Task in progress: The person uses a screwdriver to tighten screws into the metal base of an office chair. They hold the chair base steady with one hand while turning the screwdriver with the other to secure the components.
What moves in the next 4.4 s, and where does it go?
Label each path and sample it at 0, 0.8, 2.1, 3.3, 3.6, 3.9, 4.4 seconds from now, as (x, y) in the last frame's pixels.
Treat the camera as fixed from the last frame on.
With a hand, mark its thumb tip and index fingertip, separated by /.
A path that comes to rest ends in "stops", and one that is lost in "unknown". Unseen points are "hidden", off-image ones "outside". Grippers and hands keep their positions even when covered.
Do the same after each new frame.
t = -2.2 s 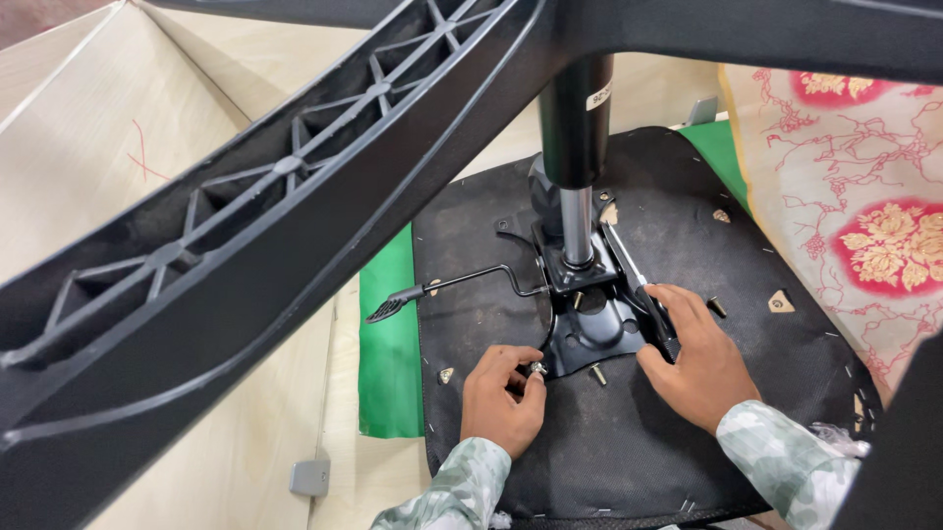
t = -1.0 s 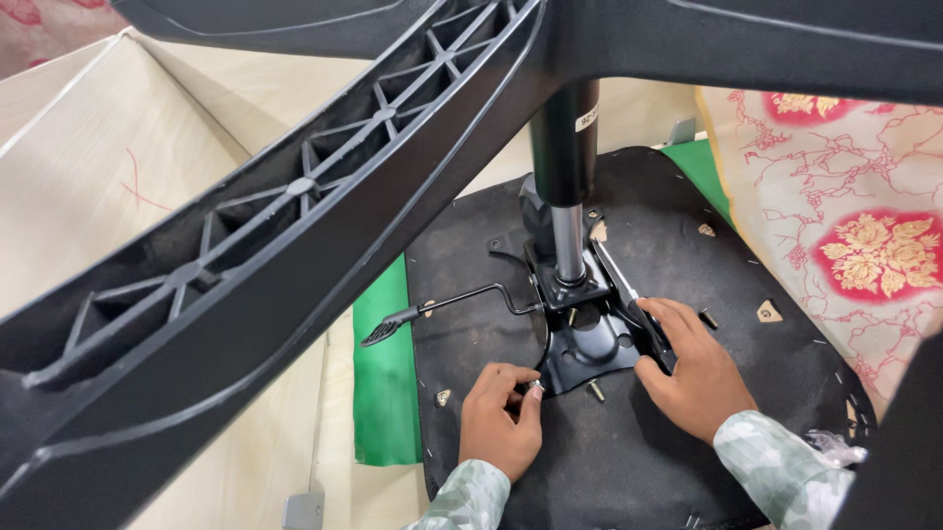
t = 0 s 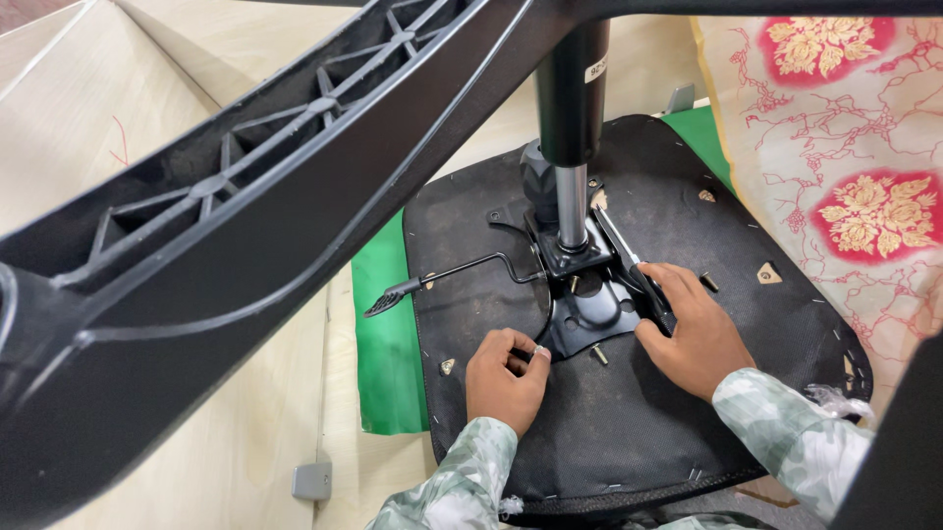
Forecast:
left hand: (544, 352)/(532, 357) (541, 347)/(539, 341) stops

